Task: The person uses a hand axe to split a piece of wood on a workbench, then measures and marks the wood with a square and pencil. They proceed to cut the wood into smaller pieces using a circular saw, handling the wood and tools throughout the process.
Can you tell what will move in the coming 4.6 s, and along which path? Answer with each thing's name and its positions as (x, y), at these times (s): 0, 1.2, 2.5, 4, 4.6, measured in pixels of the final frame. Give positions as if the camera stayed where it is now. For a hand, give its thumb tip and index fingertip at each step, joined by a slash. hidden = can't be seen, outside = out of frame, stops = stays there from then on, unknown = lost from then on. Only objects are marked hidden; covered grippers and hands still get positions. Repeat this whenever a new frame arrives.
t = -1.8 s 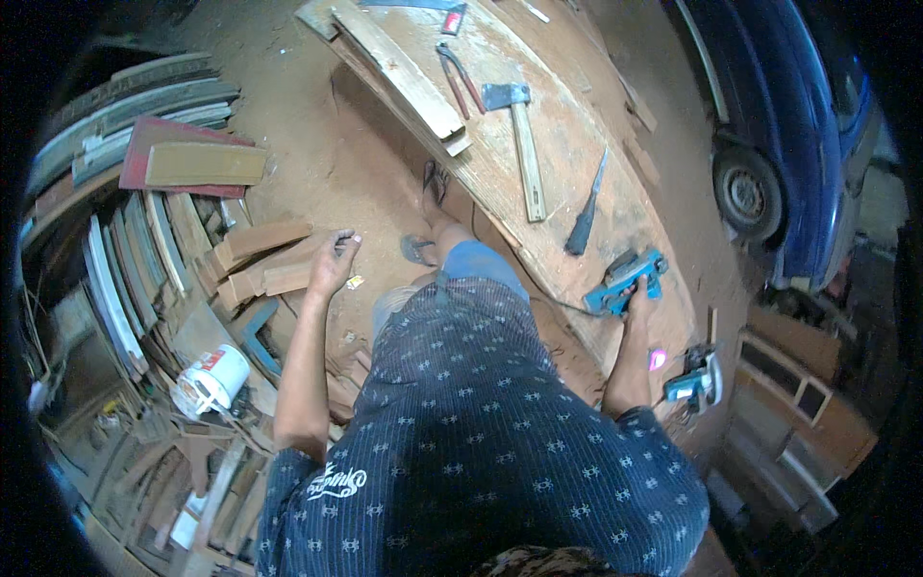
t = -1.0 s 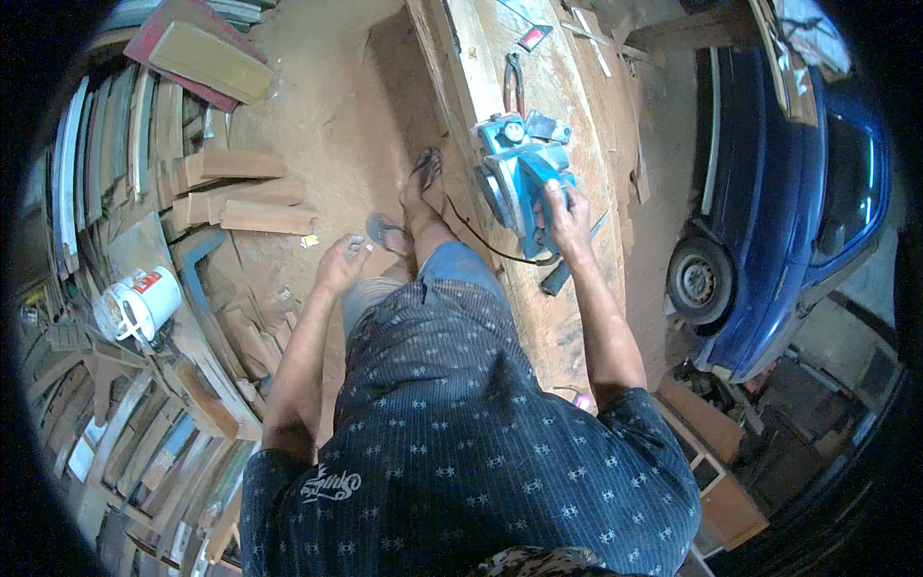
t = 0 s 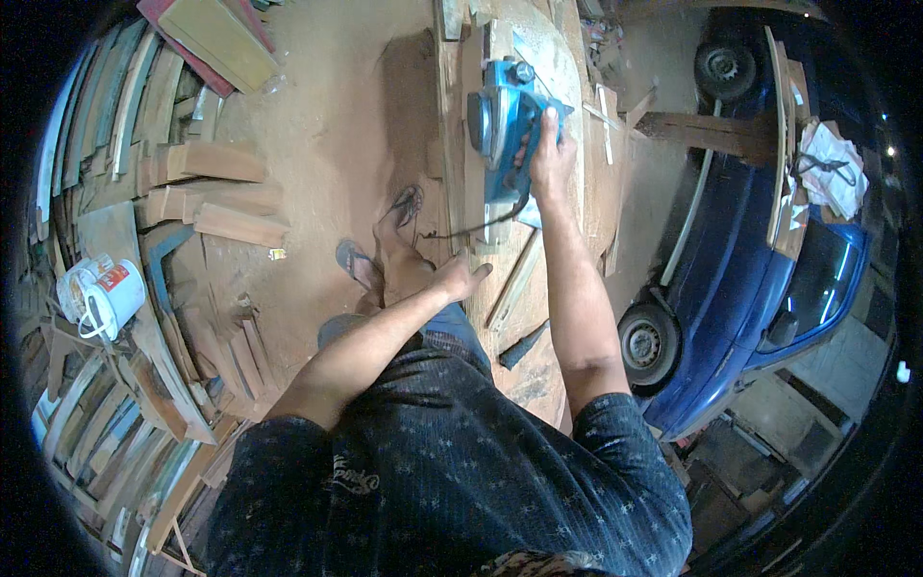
blue electric planer: (512, 127) (508, 124) (513, 212) (501, 113) (503, 259)
left hand: (489, 266)/(466, 254) (462, 251)/(458, 249) (483, 218)/(469, 184) (465, 255)/(444, 231) (286, 305)/(275, 299)
right hand: (551, 111)/(531, 132) (547, 95)/(525, 117) (535, 211)/(521, 217) (543, 83)/(528, 100) (531, 254)/(515, 258)

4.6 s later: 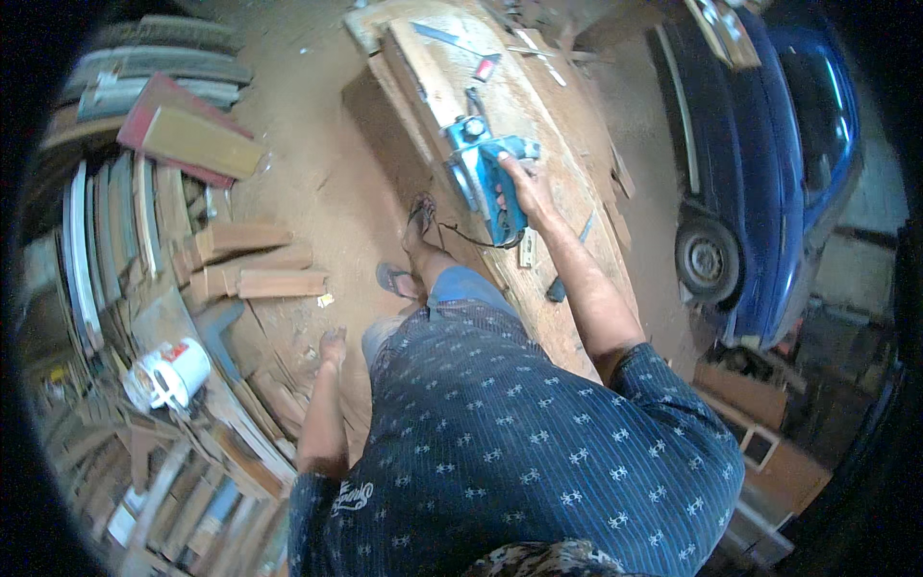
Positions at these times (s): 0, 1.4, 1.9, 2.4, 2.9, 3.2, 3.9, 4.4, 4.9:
blue electric planer: (486, 176) (581, 174) stops
thick wooden board with tenon: (428, 87) (428, 87) (437, 70) (439, 87) (434, 6) outside outside outside outside
try square with red handle: (464, 46) (463, 51) (398, 71) (413, 51) (445, 15) outside (404, 1) outside (388, 6)
left hand: (344, 324)/(334, 325) (350, 187)/(337, 189) (404, 81)/(401, 83) (402, 74)/(403, 70) (418, 39)/(416, 32) (398, 20)/(397, 14) (383, 23)/(382, 20) (381, 18)/(382, 15) (371, 23)/(370, 23)
right hand: (503, 157)/(500, 174) (476, 75)/(494, 84) (430, 126)/(453, 97) (471, 164)/(495, 146) (458, 44)/(497, 35) (427, 19)/outside outside outside outside

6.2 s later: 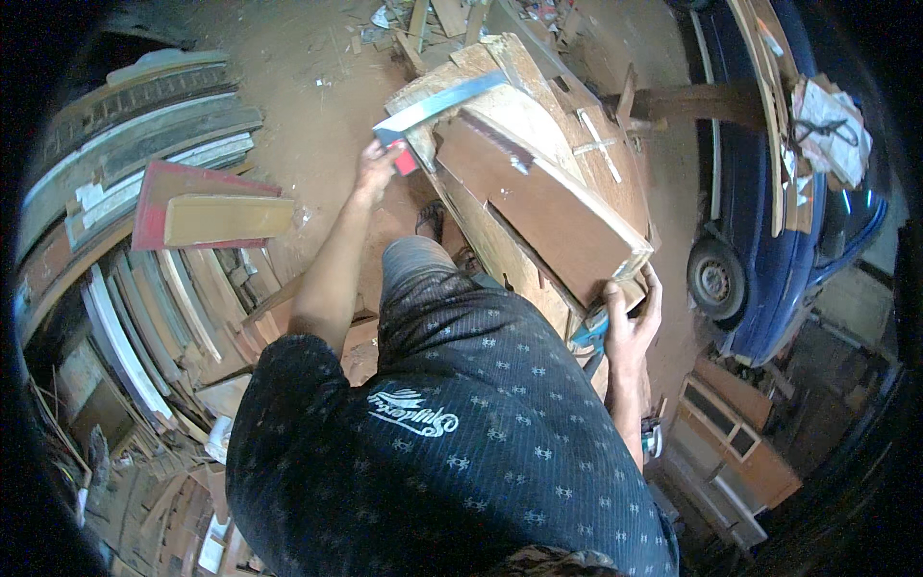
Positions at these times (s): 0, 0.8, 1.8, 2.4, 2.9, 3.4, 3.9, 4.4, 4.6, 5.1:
blue electric planer: (588, 332) (588, 332) (588, 332) (588, 332) (588, 332) (588, 332) (599, 301) (614, 347) stops
thick wooden board with tenon: (537, 209) (491, 219) (491, 219) (491, 219) (491, 219) (491, 219) (491, 219) (491, 219) (491, 219) (491, 209)
try square with red handle: (420, 115) (471, 177) (602, 277) (637, 385) (630, 395) stops
red-handled pincers: hidden (542, 238) (600, 285) (630, 390) (614, 407) stops
hand axe with wooden handle: (575, 289) (575, 289) (575, 289) (575, 289) (561, 278) (550, 258) (549, 262) (573, 282) (602, 320) (650, 392)
black-handled chisel: (594, 362) (594, 362) (594, 362) (594, 362) (607, 339) (627, 380) (616, 388) stops
left hand: (400, 146)/(395, 138) (412, 190)/(406, 180) (550, 297)/(555, 286) (542, 284)/(537, 276) (542, 304)/(535, 298) (550, 296)/(542, 286) (551, 298)/(535, 285) (589, 304)/(571, 294) (606, 345)/(598, 333) (513, 257)/(466, 251)
right hand: (610, 284)/(634, 267) (536, 258)/(545, 255) (584, 267)/(572, 266) (619, 379)/(616, 379) (579, 333)/(587, 329) (603, 360)/(612, 355) (587, 312)/(588, 303) (609, 359)/(620, 354) (619, 343)/(613, 334) (653, 406)/(653, 396)

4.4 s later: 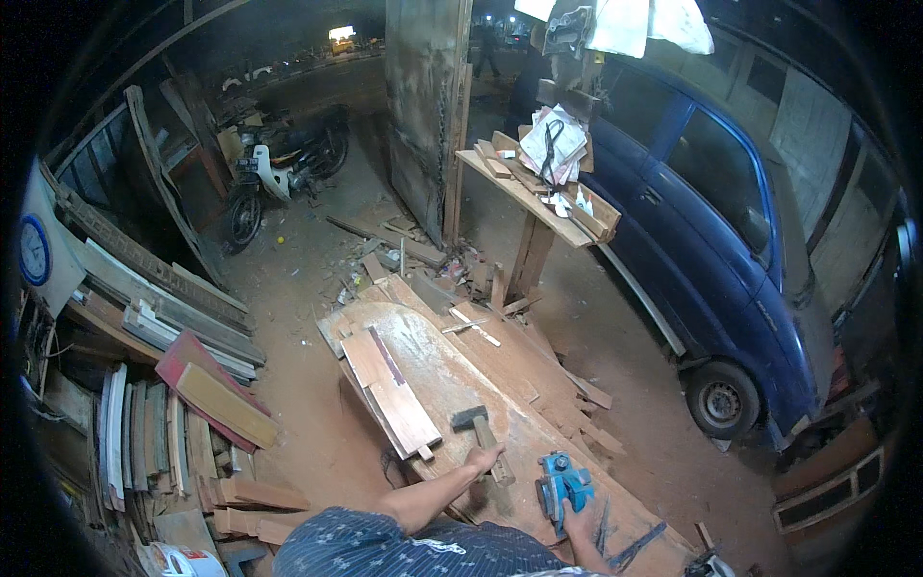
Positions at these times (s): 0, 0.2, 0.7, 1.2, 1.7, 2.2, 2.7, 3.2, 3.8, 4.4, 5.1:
hand axe with wooden handle: (485, 440) (513, 454) (623, 506) (642, 563) (627, 571) stops
teal circular saw with wooden guide: (711, 568) (711, 568) (711, 568) (711, 568) (711, 568) (711, 568) (711, 568) (711, 568) (711, 568) (702, 576) outside
left hand: (504, 451)/(491, 455) (520, 472)/(516, 469) (418, 428)/(384, 432) (417, 426)/(386, 422) (419, 412)/(390, 403) (424, 412)/(391, 412) (411, 411)/(396, 414) (355, 487)/(342, 487) (394, 473)/(383, 471) (446, 547)/(437, 544) (489, 551)/(480, 548)
right hand: (560, 503)/(581, 498) (541, 467)/(539, 468) (616, 509)/(614, 499) (623, 558)/(622, 550) (580, 547)/(579, 544) (585, 559)/(585, 558) outside (559, 503)/(574, 487) (591, 576)/(612, 573) outside outside

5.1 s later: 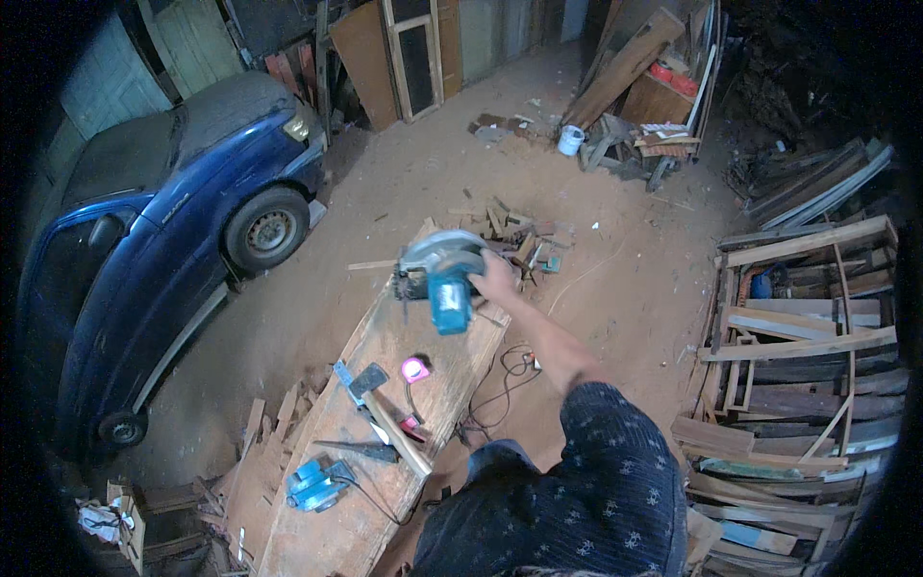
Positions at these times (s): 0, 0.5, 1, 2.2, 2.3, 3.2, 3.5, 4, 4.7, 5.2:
blue electric planer: (319, 485) (319, 485) (319, 485) (319, 485) (313, 493) (350, 446) (339, 464) (319, 481) stops
teal circular saw with wooden guide: (444, 274) (555, 286) (495, 387) (341, 548) (350, 552) (346, 548) (343, 549) (352, 575) (347, 570) (339, 553)
left hand: (398, 542)/(402, 542) (349, 524)/(357, 524) (340, 412)/(357, 391) (296, 568)/(304, 558) (305, 570)/(316, 562) (304, 570)/(312, 561) (306, 570)/(310, 561) outside outside/(328, 570) (301, 559)/(307, 549)
right hand: (472, 274)/(480, 258) (572, 284)/(581, 266) (527, 400)/(506, 399) (343, 506)/(356, 504) (343, 496)/(338, 473) (359, 437)/(366, 419) (339, 439)/(337, 415) (327, 558)/(335, 562) (345, 554)/(350, 554) (324, 525)/(321, 528)

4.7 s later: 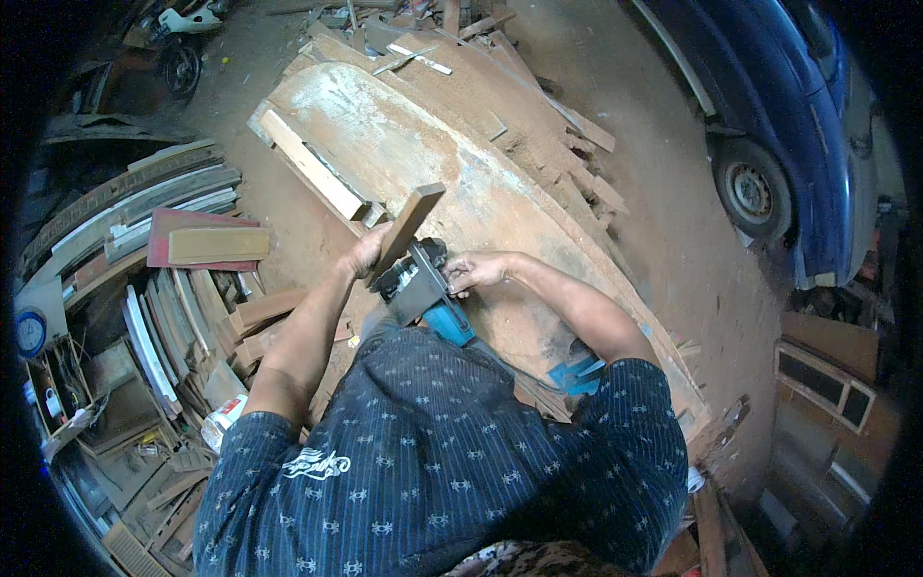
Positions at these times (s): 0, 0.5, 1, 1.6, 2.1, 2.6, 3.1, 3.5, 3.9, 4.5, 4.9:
teal circular saw with wooden guide: (420, 286) (447, 281) (453, 288) (475, 279) (465, 276) (462, 273) (461, 274) (454, 274) (463, 272) (453, 276) (450, 278)
left hand: (393, 221)/(407, 233) (435, 214)/(448, 223) (446, 218)/(460, 228) (450, 207)/(464, 214) (424, 223)/(439, 220) (422, 222)/(435, 218) (431, 224)/(440, 220) (420, 221)/(429, 217) (426, 220)/(435, 219) (412, 225)/(424, 224) (411, 228)/(422, 224)
right hand: (447, 290)/(442, 289) (489, 266)/(483, 257) (504, 270)/(488, 256) (526, 235)/(507, 236) (503, 229)/(491, 234) (508, 226)/(491, 230) (520, 243)/(507, 238) (518, 237)/(499, 238) (520, 225)/(503, 228) (495, 237)/(479, 227) (490, 242)/(474, 230)

